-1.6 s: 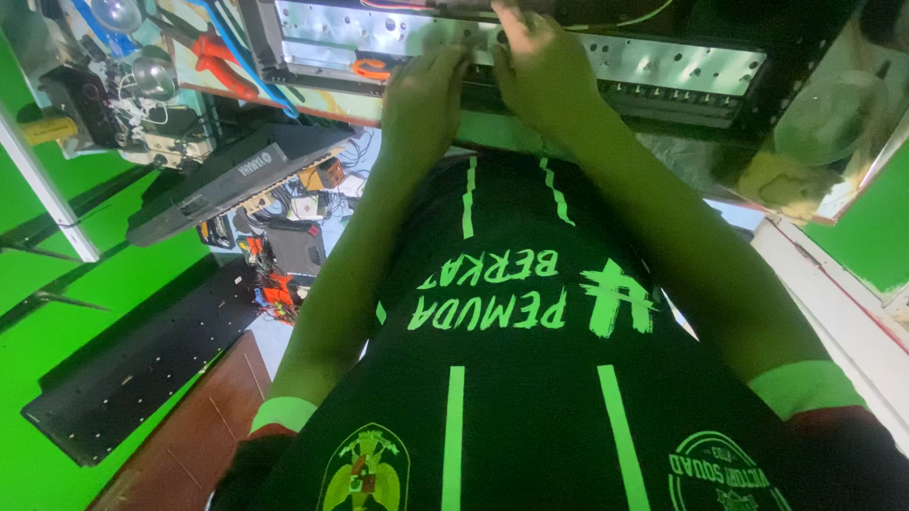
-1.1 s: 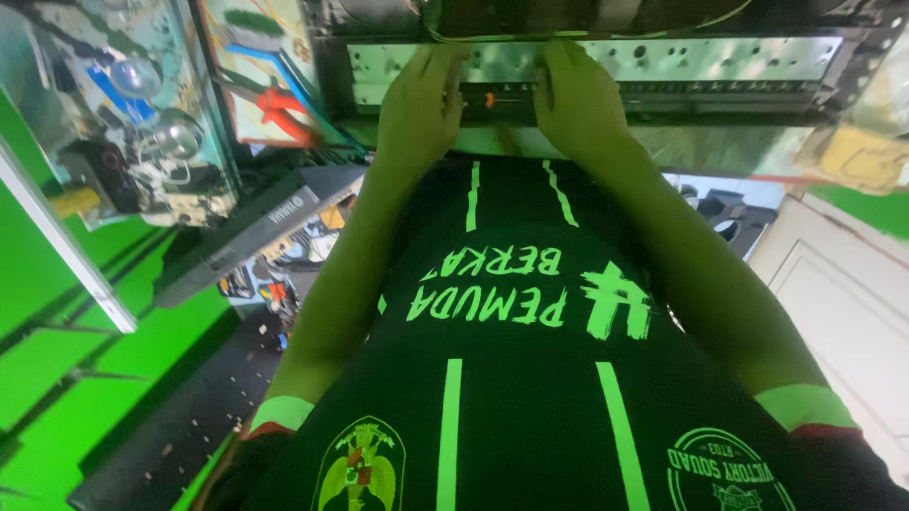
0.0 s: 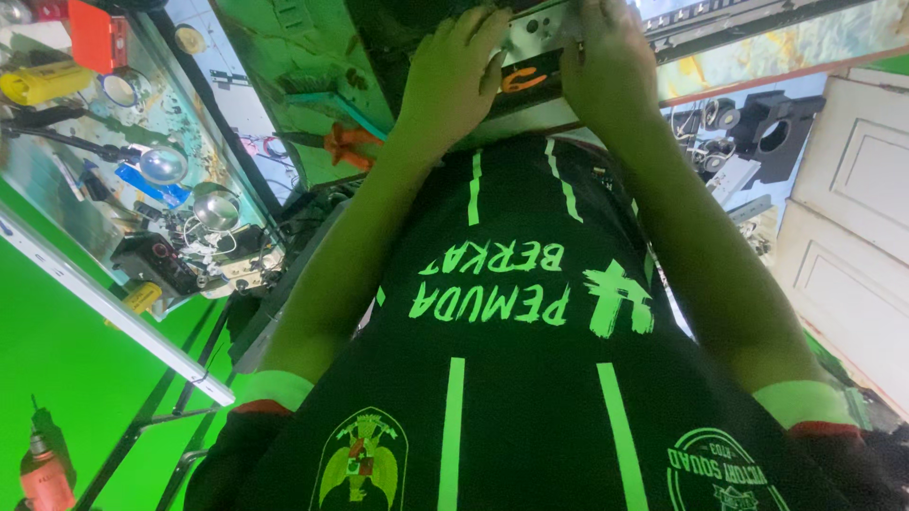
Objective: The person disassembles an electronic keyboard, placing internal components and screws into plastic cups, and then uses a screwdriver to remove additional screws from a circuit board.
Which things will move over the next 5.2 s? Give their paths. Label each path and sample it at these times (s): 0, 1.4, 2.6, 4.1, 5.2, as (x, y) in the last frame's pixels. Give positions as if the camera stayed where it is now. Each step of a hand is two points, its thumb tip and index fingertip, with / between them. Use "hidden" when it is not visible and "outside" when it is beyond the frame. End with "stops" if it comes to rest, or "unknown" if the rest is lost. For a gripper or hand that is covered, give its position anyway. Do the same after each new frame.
left hand: (497, 58)/(504, 10) (493, 69)/(500, 25) (486, 84)/(491, 50) (471, 75)/(484, 42) (901, 8)/outside
right hand: (575, 45)/(584, 3) (568, 27)/outside (545, 49)/(545, 39) (537, 38)/(525, 7) outside

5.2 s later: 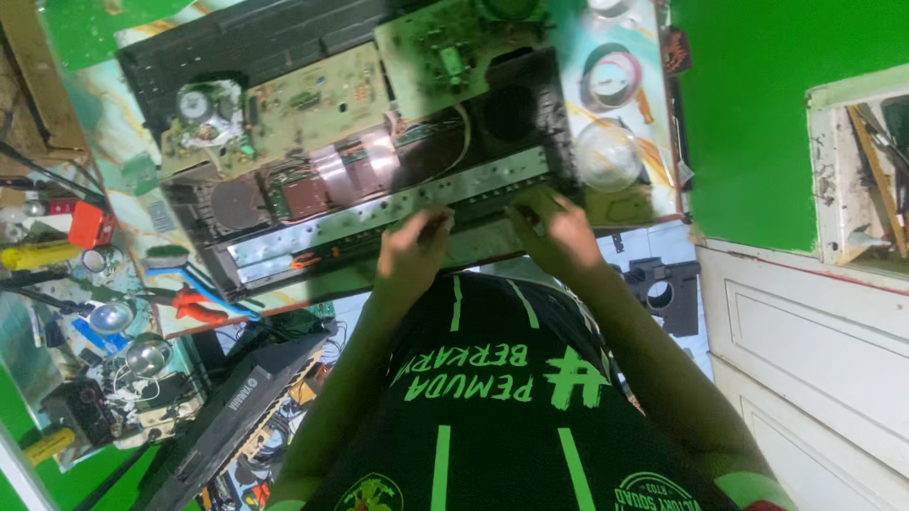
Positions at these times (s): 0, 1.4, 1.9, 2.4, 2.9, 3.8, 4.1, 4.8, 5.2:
left hand: (450, 226)/(446, 212) (603, 119)/(587, 73) (610, 119)/(588, 75) (606, 119)/(590, 78) (605, 116)/(592, 91) (585, 129)/(572, 138) (575, 135)/(568, 143) (587, 131)/(567, 137) (608, 119)/(589, 81)
right hand: (514, 214)/(515, 199) (605, 125)/(631, 57) (616, 130)/(631, 69) (618, 122)/(637, 64) (619, 123)/(633, 81) (618, 123)/(630, 85) (616, 127)/(629, 93) (616, 125)/(632, 82) (617, 125)/(637, 60)

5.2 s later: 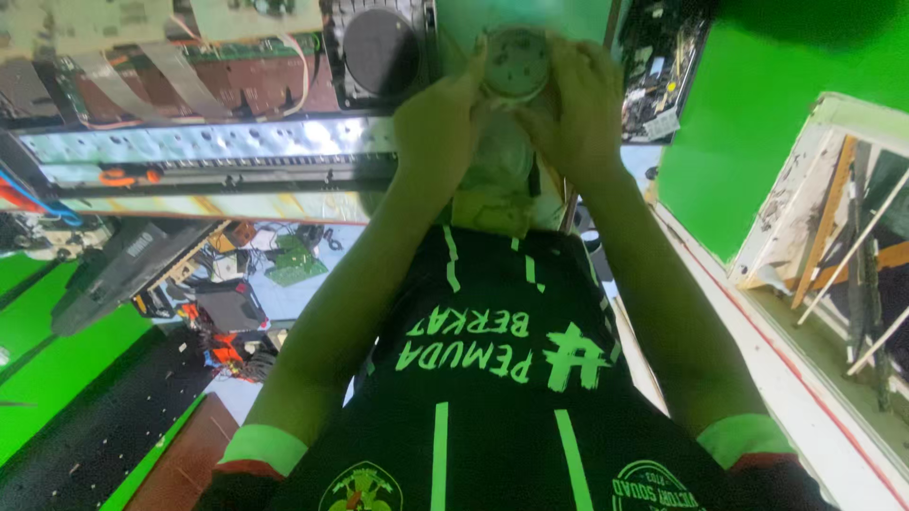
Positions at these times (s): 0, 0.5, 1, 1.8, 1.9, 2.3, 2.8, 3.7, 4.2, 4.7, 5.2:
green mug with white interior holding screws: hidden outside outside (504, 79) (490, 132) (453, 241) (435, 268) (443, 271) (449, 270) (449, 277) (453, 277)
left hand: (500, 101)/(483, 41) (503, 66)/(481, 16) outside (504, 153)/(445, 37) (494, 193)/(428, 88) (474, 277)/(387, 200) (459, 296)/(367, 228) (466, 297)/(375, 237) (471, 294)/(379, 230) (471, 298)/(382, 239) (472, 297)/(391, 231)
right hand: (511, 112)/(551, 32) (567, 7)/outside outside (562, 113)/(551, 104) (551, 166)/(539, 150) (520, 262)/(517, 246) (504, 285)/(502, 269) (520, 281)/(516, 262) (527, 279)/(523, 256) stops

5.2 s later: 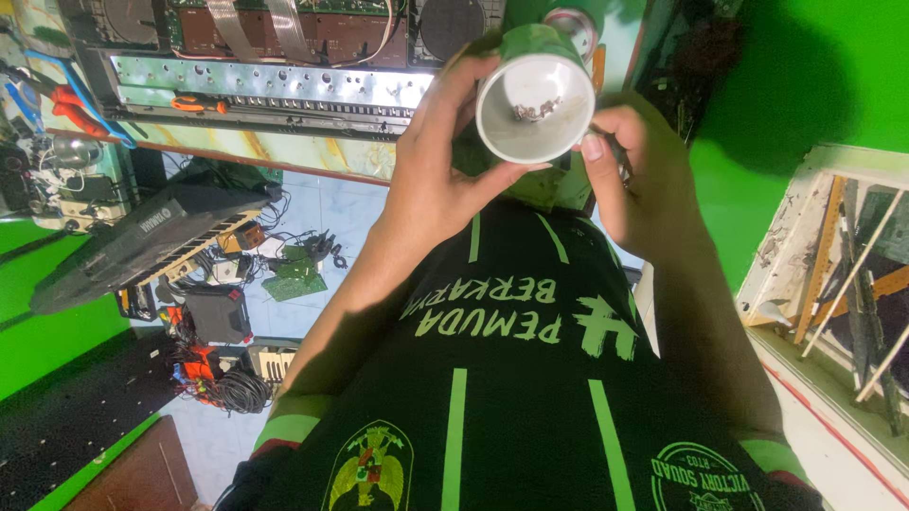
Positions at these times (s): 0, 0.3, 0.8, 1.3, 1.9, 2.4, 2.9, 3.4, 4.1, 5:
green mug with white interior holding screws: (535, 102) (546, 95) (581, 75) outside outside outside stops
left hand: (533, 165)/(486, 60) (544, 156)/(508, 51) (570, 133)/(555, 32) (560, 85)/(544, 12) (555, 88)/(542, 29) (551, 77)/(543, 29) (510, 75)/(507, 70) (500, 96)/(502, 84) (497, 110)/(502, 90) (494, 103)/(497, 86)
right hand: (588, 141)/(583, 133) (599, 129)/(591, 132) (599, 103)/(600, 127) (633, 20)/(624, 41) outside/(614, 26) outside (623, 59)/(629, 64) (605, 78)/(611, 84) (601, 88)/(605, 90) (599, 87)/(604, 86)

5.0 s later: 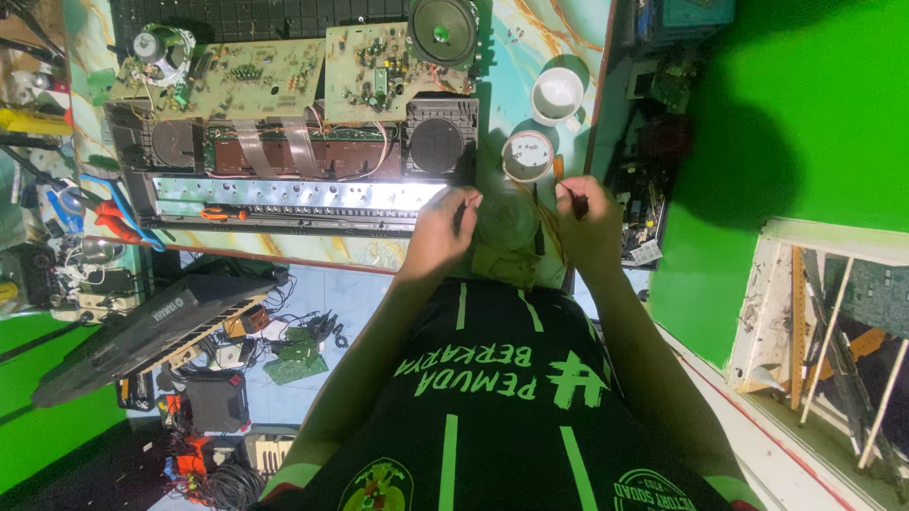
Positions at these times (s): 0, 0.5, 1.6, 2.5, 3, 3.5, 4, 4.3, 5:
left hand: (472, 206)/(474, 193) (466, 216)/(460, 215) (172, 366)/(176, 360) (58, 269)/(56, 256) outside outside outside outside outside/(3, 219)
right hand: (558, 190)/(563, 189) (538, 195)/(544, 206) (232, 315)/(238, 310) (156, 193)/(166, 189) (109, 168)/(111, 159) (80, 161)/(90, 163) (83, 180)/(92, 182) (83, 196)/(90, 196) (94, 229)/(108, 240)

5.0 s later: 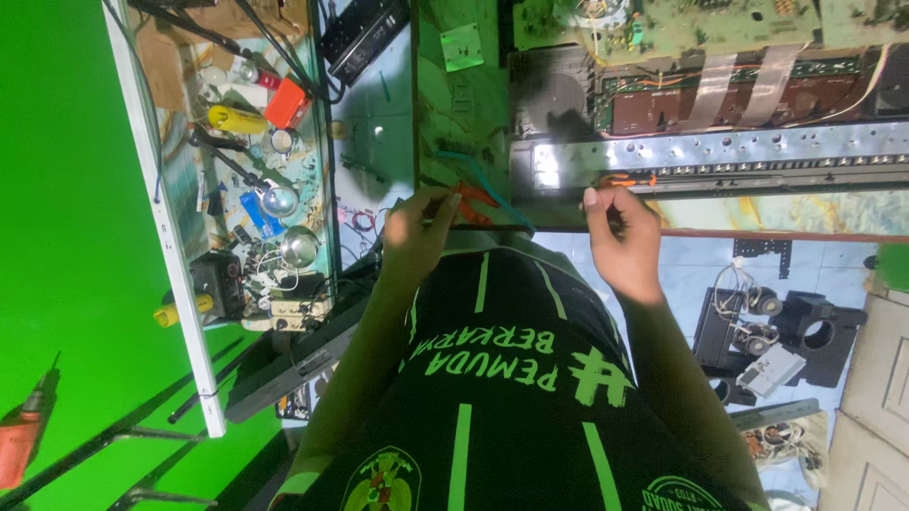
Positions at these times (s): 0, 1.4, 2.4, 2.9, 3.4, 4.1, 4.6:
left hand: (455, 200)/(453, 200) (396, 116)/(395, 114) (389, 61)/(389, 54) (397, 74)/(398, 66) outside (445, 12)/(451, 10) (452, 30)/(453, 33)
right hand: (587, 199)/(589, 213) (541, 165)/(554, 172) (486, 153)/(493, 158) (497, 157)/(501, 162) (491, 103)/(496, 112) (466, 75)/(472, 79) (458, 71)/(464, 77)

